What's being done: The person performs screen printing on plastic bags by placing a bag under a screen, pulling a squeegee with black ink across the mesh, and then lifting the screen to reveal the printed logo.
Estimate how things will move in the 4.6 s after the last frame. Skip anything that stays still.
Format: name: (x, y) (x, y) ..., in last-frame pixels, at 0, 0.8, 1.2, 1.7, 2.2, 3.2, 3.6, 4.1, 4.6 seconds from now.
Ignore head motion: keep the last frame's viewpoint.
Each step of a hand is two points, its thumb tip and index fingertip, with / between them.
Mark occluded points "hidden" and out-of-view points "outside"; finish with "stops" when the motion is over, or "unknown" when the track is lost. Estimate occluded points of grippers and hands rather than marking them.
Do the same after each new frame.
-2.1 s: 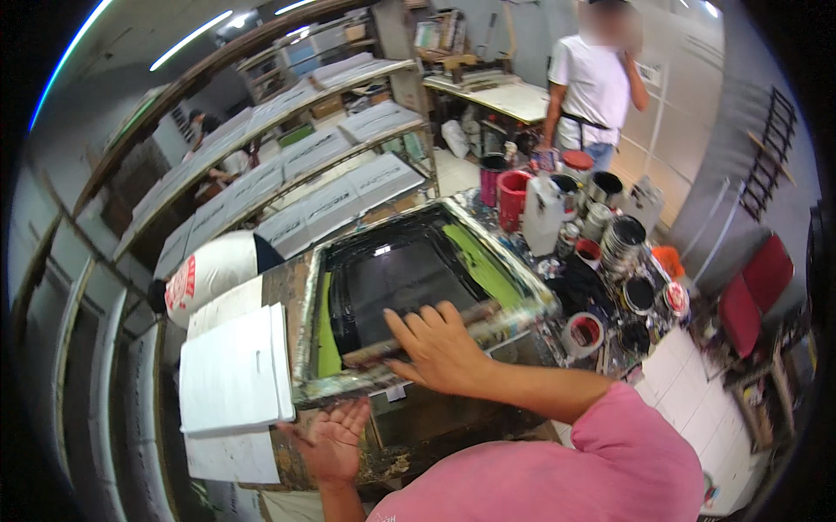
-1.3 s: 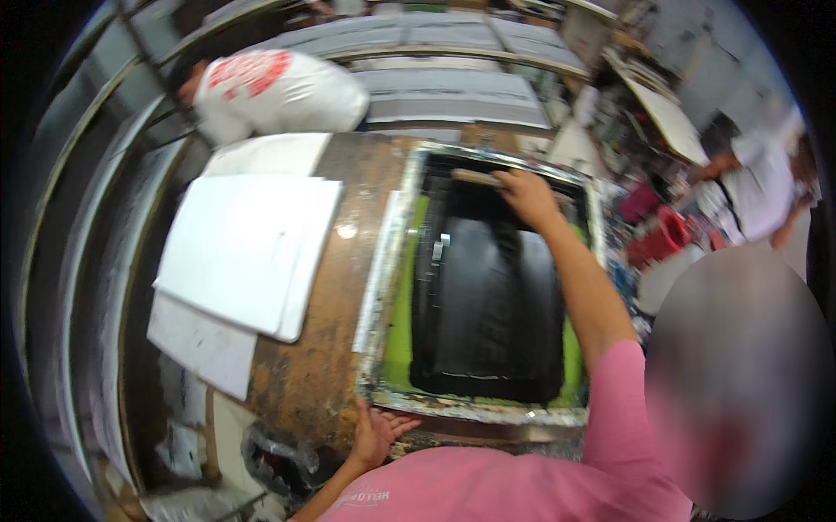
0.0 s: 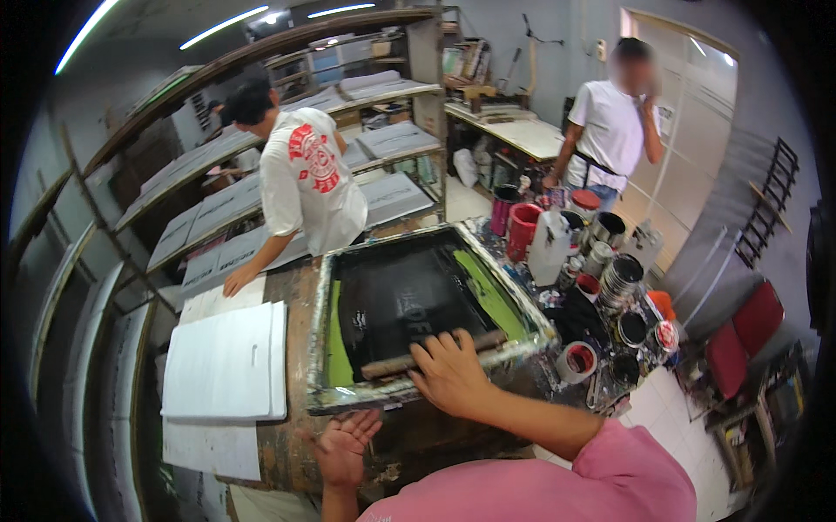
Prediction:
wooden squeegee: (435, 354) (399, 243) (403, 242) (402, 227) (397, 239) (397, 238) (394, 232) stops
screen printing frame: (421, 307) (422, 263) (415, 262) (417, 248) (419, 256) (418, 257) (411, 252) stops
white plastic bag: hidden (432, 329) (429, 333) (388, 313) (297, 373) (250, 307) stops
left hand: (296, 431)/(353, 408) (389, 419)/(353, 400) (370, 384)/(343, 369) (295, 361)/(288, 355) (218, 412)/(202, 408) (482, 420)/(452, 374) (479, 419)/(453, 376) (477, 418)/(458, 379) (475, 420)/(455, 384)
right hand: (412, 378)/(419, 356) (356, 262)/(384, 247) (360, 263)/(385, 246) (362, 243)/(390, 228) (364, 242)/(392, 231) (362, 251)/(387, 236) (356, 250)/(383, 239) (353, 250)/(380, 240) (349, 253)/(377, 240)

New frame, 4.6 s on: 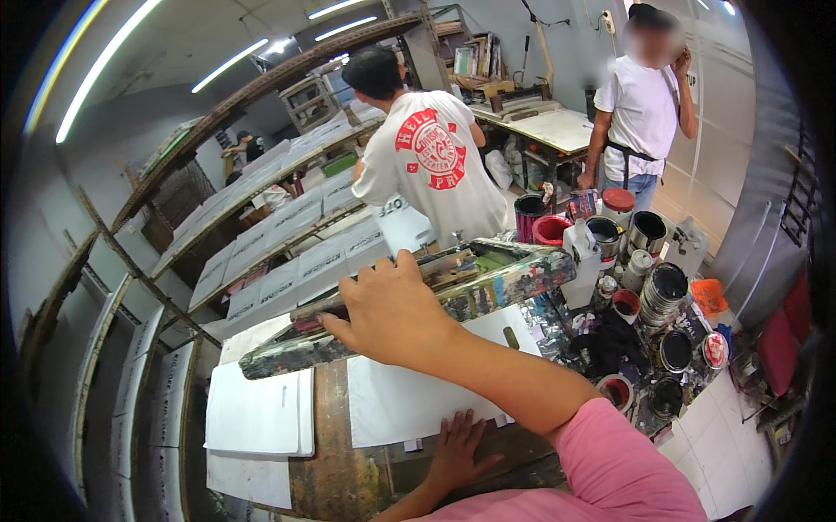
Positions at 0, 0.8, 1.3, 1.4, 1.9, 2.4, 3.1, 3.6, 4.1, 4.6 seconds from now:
wooden squeegee: (379, 287) (377, 288) (439, 399) (455, 417) (454, 411) (418, 311) (450, 416) (382, 301) (368, 288) (380, 277)
screen printing frame: (408, 298) (407, 299) (423, 348) (432, 355) (431, 356) (431, 356) (440, 358) (424, 303) (418, 289) (412, 288)
white plastic bag: (431, 385) (431, 385) (431, 385) (431, 385) (431, 385) (431, 385) (431, 385) (431, 385) (431, 385) (422, 365)
left hand: (500, 458)/(481, 420) (489, 455)/(483, 441) (302, 456)/(358, 440) (327, 462)/(381, 455) (357, 479)/(393, 488) (379, 487)/(401, 478) (304, 468)/(357, 447) (408, 442)/(374, 419) (405, 443)/(377, 428) (354, 396)/(336, 381)
right hand: (327, 321)/(361, 299) (336, 314)/(369, 292) (416, 418)/(417, 381) (433, 435)/(436, 412) (439, 429)/(438, 409) (402, 327)/(412, 316) (426, 437)/(431, 418) (333, 328)/(365, 305) (321, 309)/(360, 286) (330, 302)/(365, 278)

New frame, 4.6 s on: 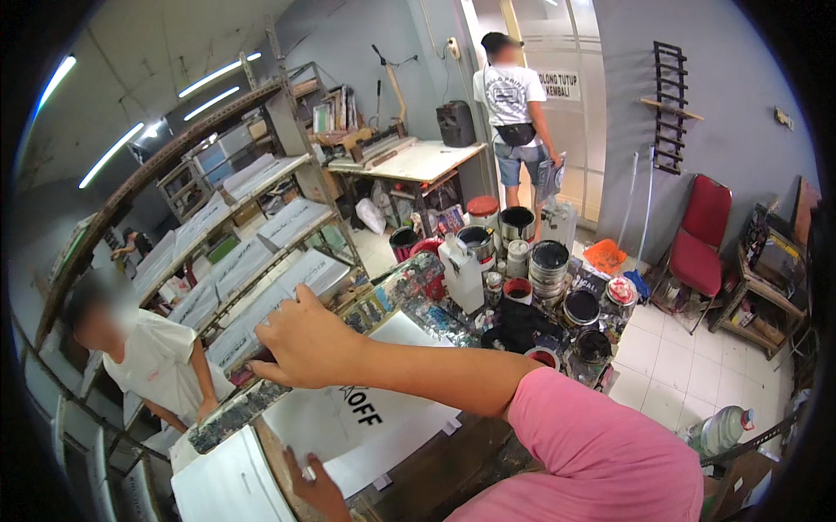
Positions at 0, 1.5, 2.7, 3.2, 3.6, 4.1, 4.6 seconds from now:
wooden squeegee: (290, 333) (288, 324) (331, 344) (364, 387) (421, 447) (381, 424) (313, 358)
screen printing frame: (320, 337) (315, 330) (365, 403) (365, 403) (365, 403) (353, 390) (343, 365)
white plastic bag: (355, 405) (162, 427) stops
left hand: (308, 457)/(287, 450) (428, 459)/(397, 439) outside/(383, 521) outside/(383, 518) outside/(375, 508) outside/(324, 505) (393, 485)/(351, 484)
right hand: (255, 365)/(277, 338) (250, 360)/(275, 336) (328, 354)/(316, 349) (360, 406)/(352, 392) (413, 465)/(410, 448) (367, 451)/(371, 432) (275, 397)/(299, 371)

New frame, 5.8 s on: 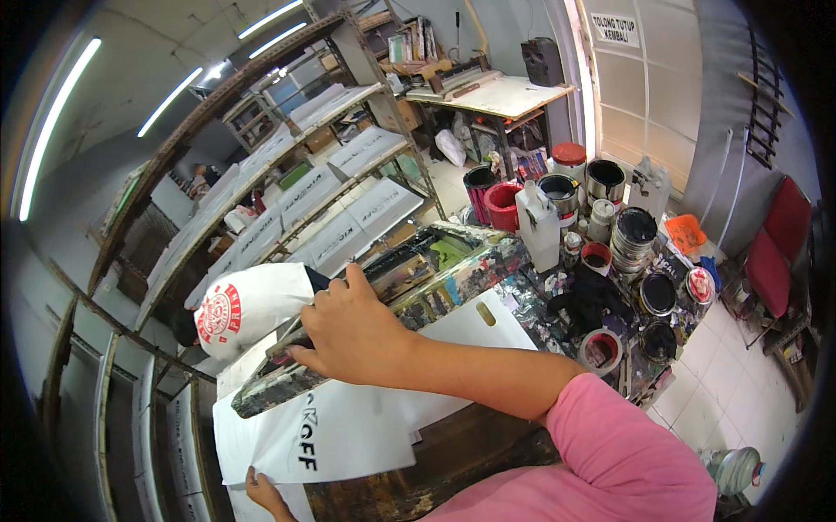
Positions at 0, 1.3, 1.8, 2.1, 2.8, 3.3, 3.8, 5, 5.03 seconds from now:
wooden squeegee: (333, 317) (457, 420) (427, 353) (396, 304) (449, 411) (330, 302) (297, 289) (312, 275) (312, 273)
screen printing frame: (381, 307) (417, 346) (419, 354) (419, 354) (409, 360) (344, 328) (320, 311) stops
white plastic bag: (313, 431) (284, 462) (284, 462) (284, 462) (284, 462) (284, 462) (284, 462) hidden hidden
white plastic bag: (457, 352) (457, 352) (457, 352) (457, 352) (457, 352) (457, 352) (457, 352) (321, 435) (313, 437)
left hand: (260, 476)/(250, 468) (363, 469)/(407, 453) (377, 476)/(418, 467) (373, 475)/(415, 464) (347, 477)/(385, 454) (417, 435)/(379, 422) (432, 439)/(382, 431) (250, 471)/(236, 465) (245, 470)/(230, 466)
right hand: (299, 354)/(330, 324) (452, 435)/(452, 417) (423, 372)/(411, 355) (385, 322)/(388, 309) (435, 432)/(425, 407) (305, 323)/(326, 297) (275, 298)/(315, 288) (299, 286)/(325, 262) (300, 287)/(327, 264)

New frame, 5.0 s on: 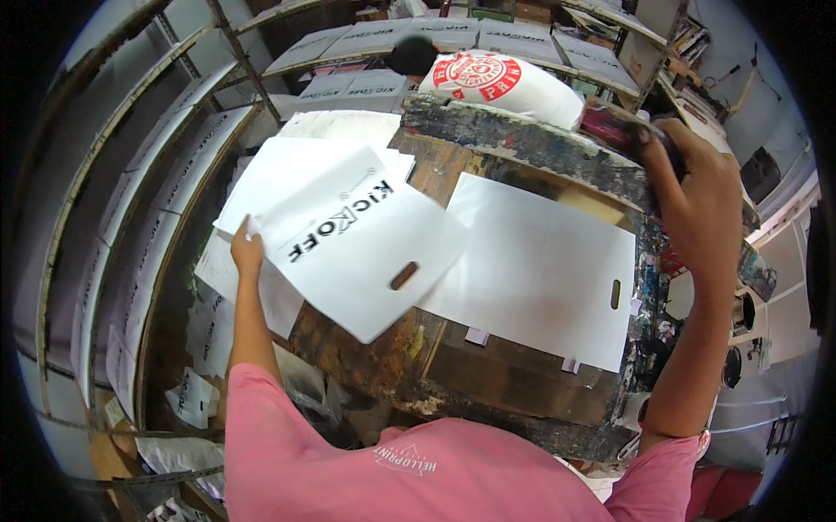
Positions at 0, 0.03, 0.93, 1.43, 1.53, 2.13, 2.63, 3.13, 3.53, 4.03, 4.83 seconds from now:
wooden squeegee: (653, 144) (654, 142) (564, 222) (550, 200) (549, 223) (535, 339) (607, 278) (648, 199) (648, 200) (639, 181) (600, 261)
screen printing frame: (575, 157) (578, 156) (540, 269) (540, 269) (540, 269) (553, 271) (589, 235) (610, 211) (593, 211) (578, 195) (572, 224)
white plastic bag: (353, 241) (344, 238) (338, 222) (338, 222) (338, 222) (338, 222) (338, 222) (338, 222) (338, 222) (338, 222) hidden
white plastic bag: (536, 268) (536, 268) (536, 268) (536, 268) (536, 268) (536, 268) (536, 268) (526, 293) (548, 286) (416, 278) (348, 252)
left hand: (255, 229)/(245, 213) (250, 224)/(238, 209) (394, 337)/(431, 347) (395, 342)/(428, 351) (395, 340)/(425, 350) (401, 329)/(436, 336) (437, 324)/(454, 278) (477, 343)/(444, 302) (463, 258)/(454, 242) (296, 242)/(294, 232) (437, 333)/(470, 276)
right hand: (644, 138)/(663, 147) (643, 140)/(661, 150) (556, 229)/(551, 210) (530, 201)/(541, 192) (528, 226)/(538, 214) (511, 350)/(527, 333) (568, 281)/(592, 269) (603, 184)/(625, 175) (607, 182)/(632, 179) (624, 172)/(644, 172) (583, 263)/(620, 205)

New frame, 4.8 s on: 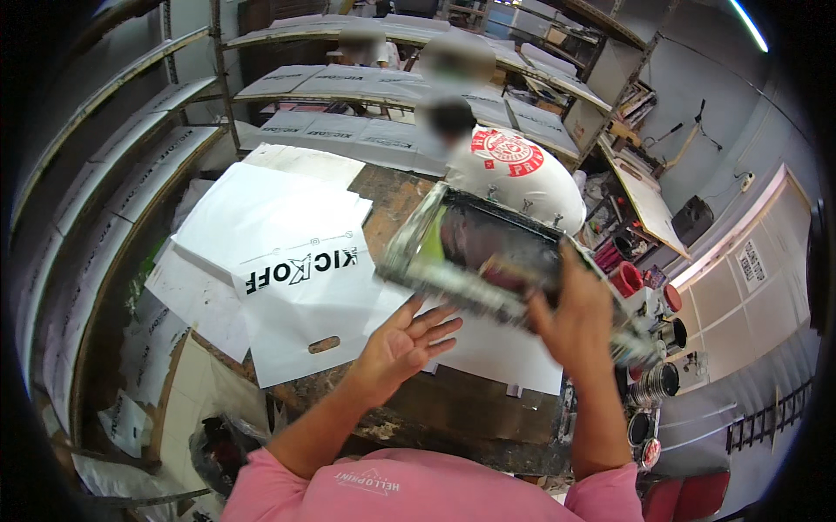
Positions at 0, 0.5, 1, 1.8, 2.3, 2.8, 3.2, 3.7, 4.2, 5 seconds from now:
wooden squeegee: (542, 287) (476, 392) (502, 253) (533, 345) (590, 202) (594, 182) (594, 221) (591, 219) (531, 341) (496, 239)
screen printing frame: (512, 268) (479, 310) (480, 310) (513, 292) (500, 217) (490, 204) (533, 231) (546, 224) (494, 286) (473, 311)
white plastic bag: (496, 350) (496, 350) (496, 350) (496, 350) (496, 350) (475, 302) (341, 272) (288, 244) (292, 254) (292, 254)
left hand: (412, 345)/(432, 303) (353, 366)/(390, 382) (350, 383)/(381, 399) (317, 359)/(400, 347) (433, 377)/(397, 334) (393, 297)/(392, 272) (241, 256)/(238, 235) (250, 236)/(218, 215) (373, 333)/(427, 332) (349, 377)/(377, 395)
right hand: (528, 289)/(558, 243) (455, 402)/(464, 378) (486, 256)/(494, 245) (512, 358)/(530, 333) (589, 203)/(598, 207) (595, 176)/(604, 178) (576, 218)/(592, 209) (569, 214)/(588, 202) (532, 352)/(532, 320) (475, 239)/(485, 228)

